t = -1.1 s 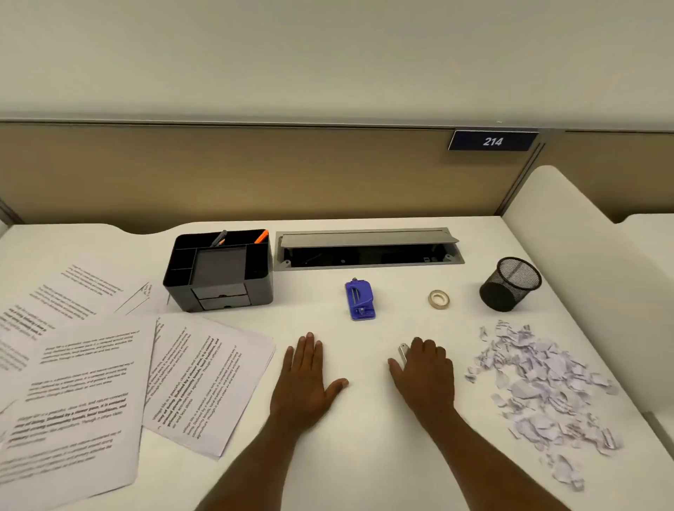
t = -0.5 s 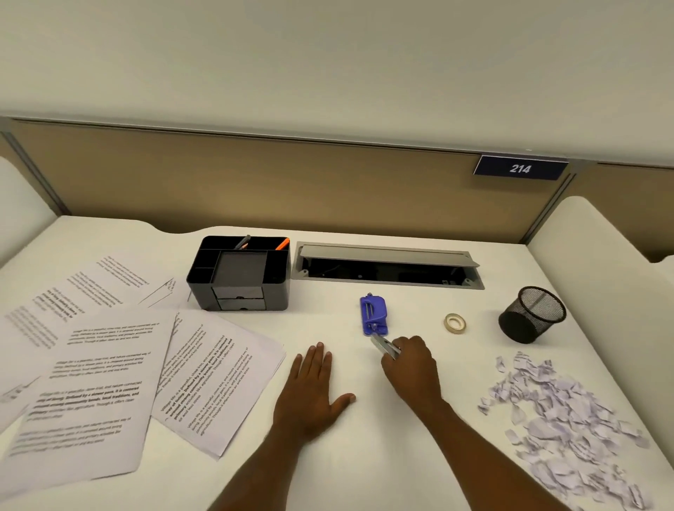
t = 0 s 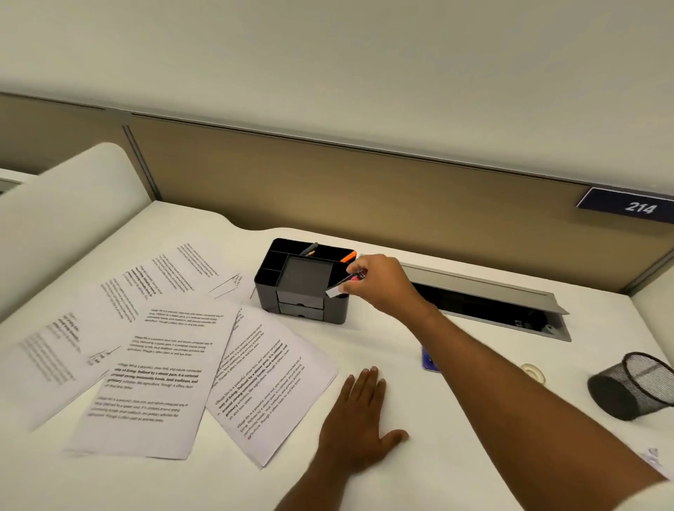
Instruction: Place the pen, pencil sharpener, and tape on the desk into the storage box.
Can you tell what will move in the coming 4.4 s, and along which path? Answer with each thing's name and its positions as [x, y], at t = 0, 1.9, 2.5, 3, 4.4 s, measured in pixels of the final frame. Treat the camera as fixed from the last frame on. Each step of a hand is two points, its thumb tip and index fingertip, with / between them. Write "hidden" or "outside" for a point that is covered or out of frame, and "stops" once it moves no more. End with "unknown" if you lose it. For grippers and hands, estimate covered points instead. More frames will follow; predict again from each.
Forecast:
small pink and silver stapler: [345, 284] [269, 277] stops
blue hole punch: [429, 360] [429, 360] [436, 350] [434, 349] [336, 275]
left hand: [408, 430]/[382, 393] [402, 447]/[367, 397] [408, 430]/[383, 374] [408, 427]/[384, 375] [408, 428]/[381, 391]
right hand: [340, 286]/[349, 277] [305, 268]/[314, 255] [434, 333]/[444, 332] [430, 346]/[442, 332] [347, 277]/[345, 265]

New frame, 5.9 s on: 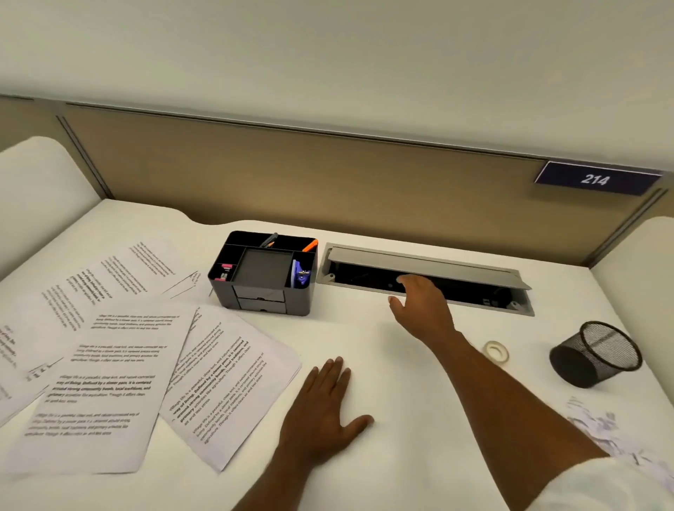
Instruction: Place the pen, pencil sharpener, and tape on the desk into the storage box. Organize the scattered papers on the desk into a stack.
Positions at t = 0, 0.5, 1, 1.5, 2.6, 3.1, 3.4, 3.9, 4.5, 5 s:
roll of tape: [496, 352] hidden hidden hidden [265, 266] stops
left hand: [370, 414]/[348, 369] [371, 413]/[349, 367] [371, 414]/[350, 364] [372, 416]/[350, 375] [371, 415]/[350, 361] [334, 391]/[316, 341] [281, 381]/[263, 335] [190, 366]/[185, 329] [85, 363]/[88, 342] [83, 344]/[59, 338]
right hand: [393, 298]/[400, 281] [477, 346]/[486, 336] [451, 329]/[447, 314] [316, 256]/[302, 240] [272, 264]/[272, 235] [327, 305]/[342, 279] [301, 328]/[318, 301] [222, 344]/[241, 317] [167, 345]/[186, 343] [169, 347]/[168, 351]

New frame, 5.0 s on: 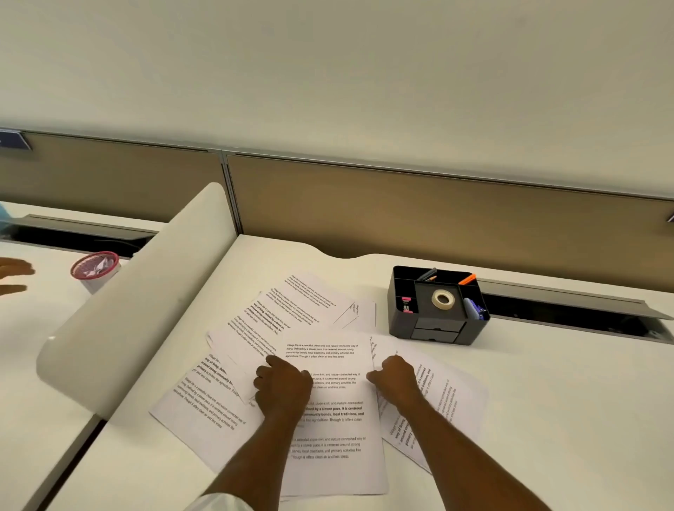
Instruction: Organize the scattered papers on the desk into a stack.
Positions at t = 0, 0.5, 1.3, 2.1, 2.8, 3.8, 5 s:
printed paper sheets: [329, 409] [332, 408] [330, 399] [339, 375] [347, 378] [363, 384] [386, 376]
left hand: [303, 372]/[276, 366] [301, 369]/[279, 367] [307, 367]/[306, 357] [314, 362]/[316, 347] [324, 365]/[328, 349] [333, 370]/[336, 353] [354, 360]/[354, 345]
right hand: [370, 375]/[381, 379] [365, 377]/[377, 373] [370, 378]/[376, 375] [371, 349]/[364, 344] [425, 365]/[435, 351] [449, 396]/[434, 377] [413, 381]/[405, 361]

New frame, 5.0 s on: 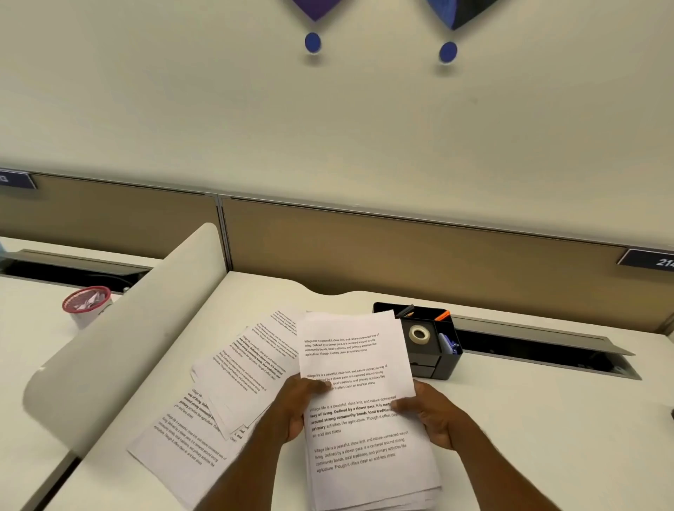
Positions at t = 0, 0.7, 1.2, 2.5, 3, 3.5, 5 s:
printed paper sheets: [363, 408] [342, 372] [328, 364] [322, 351] [320, 367] [322, 362] [326, 330]
printed paper sheets: [253, 363] [261, 359] [253, 360] [264, 332] [245, 400] hidden hidden
left hand: [333, 392]/[333, 378] [243, 350]/[238, 337] [245, 361]/[227, 346] [278, 348]/[287, 335] [289, 341]/[292, 337] [298, 352]/[299, 342] [290, 303]/[285, 309]
right hand: [388, 413]/[382, 393] [360, 377]/[358, 364] [346, 366]/[344, 354] [345, 358]/[344, 343] [343, 367]/[339, 352] [346, 356]/[342, 345] [346, 339]/[346, 323]

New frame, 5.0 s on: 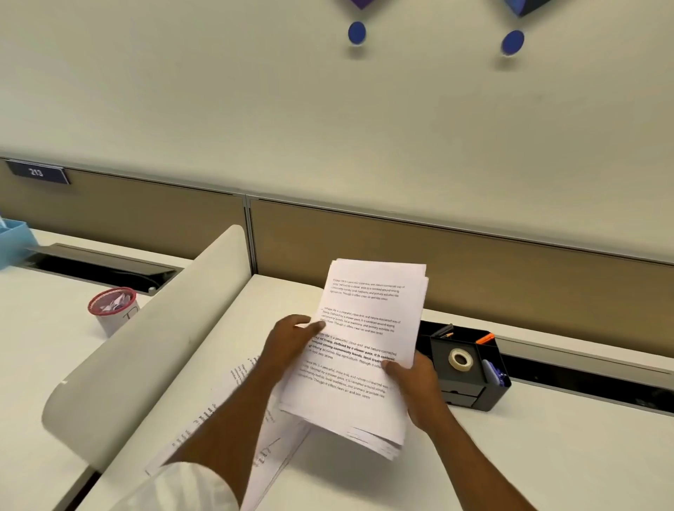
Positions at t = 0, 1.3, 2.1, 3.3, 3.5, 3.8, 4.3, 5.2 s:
printed paper sheets: [360, 353] [362, 369] [372, 363] [392, 398] [381, 390] [375, 383] [355, 361] [347, 383]
printed paper sheets: [244, 381] [271, 381] [295, 329] hidden hidden hidden hidden hidden
printed paper sheets: [190, 437] [190, 437] [190, 437] [257, 439] [254, 435] [254, 436] [260, 390] hidden
left hand: [322, 320]/[315, 325] [254, 365]/[254, 355] [275, 339]/[279, 333] [257, 416]/[220, 395] [251, 421]/[220, 397] [238, 413]/[230, 403] [264, 377]/[269, 362] [297, 336]/[322, 348]
right hand: [383, 365]/[383, 347] [381, 381]/[380, 365] [392, 382]/[387, 362] [402, 399]/[396, 375] [395, 392]/[387, 369] [391, 384]/[383, 363] [381, 358]/[371, 336] [385, 385]/[375, 357]

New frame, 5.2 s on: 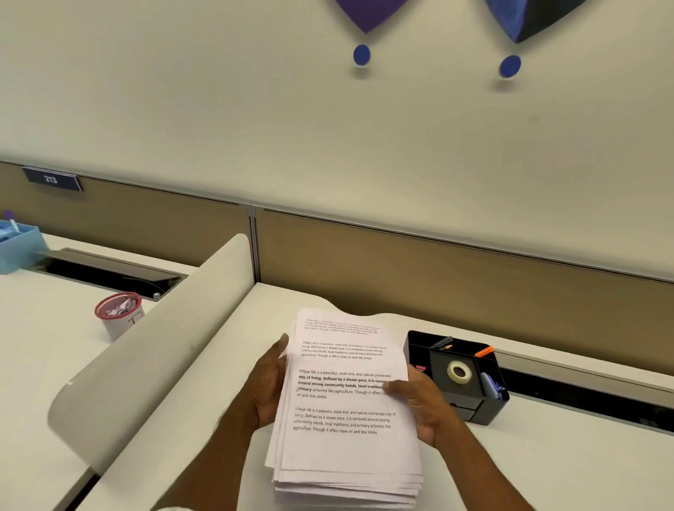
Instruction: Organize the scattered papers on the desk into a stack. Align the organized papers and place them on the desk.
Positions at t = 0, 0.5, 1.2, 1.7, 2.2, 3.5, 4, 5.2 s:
printed paper sheets: [345, 392] [351, 400] [385, 373] [395, 363] [393, 363] [374, 392] [416, 414] [577, 419]
printed paper sheets: [309, 358] [309, 358] [296, 385] [309, 374] [306, 384] [321, 345] [370, 482] hidden
left hand: [298, 343]/[322, 357] [325, 389]/[329, 366] [291, 367]/[283, 357] [314, 370]/[322, 338] [322, 378]/[315, 356] [329, 350]/[343, 360] [386, 387]/[383, 366] [554, 414]/[529, 401]
right hand: [383, 394]/[373, 367] [384, 404]/[377, 378] [412, 379]/[409, 357] [421, 367]/[417, 348] [421, 368]/[417, 349] [408, 394]/[402, 371] [456, 411]/[445, 377] [620, 434]/[613, 418]

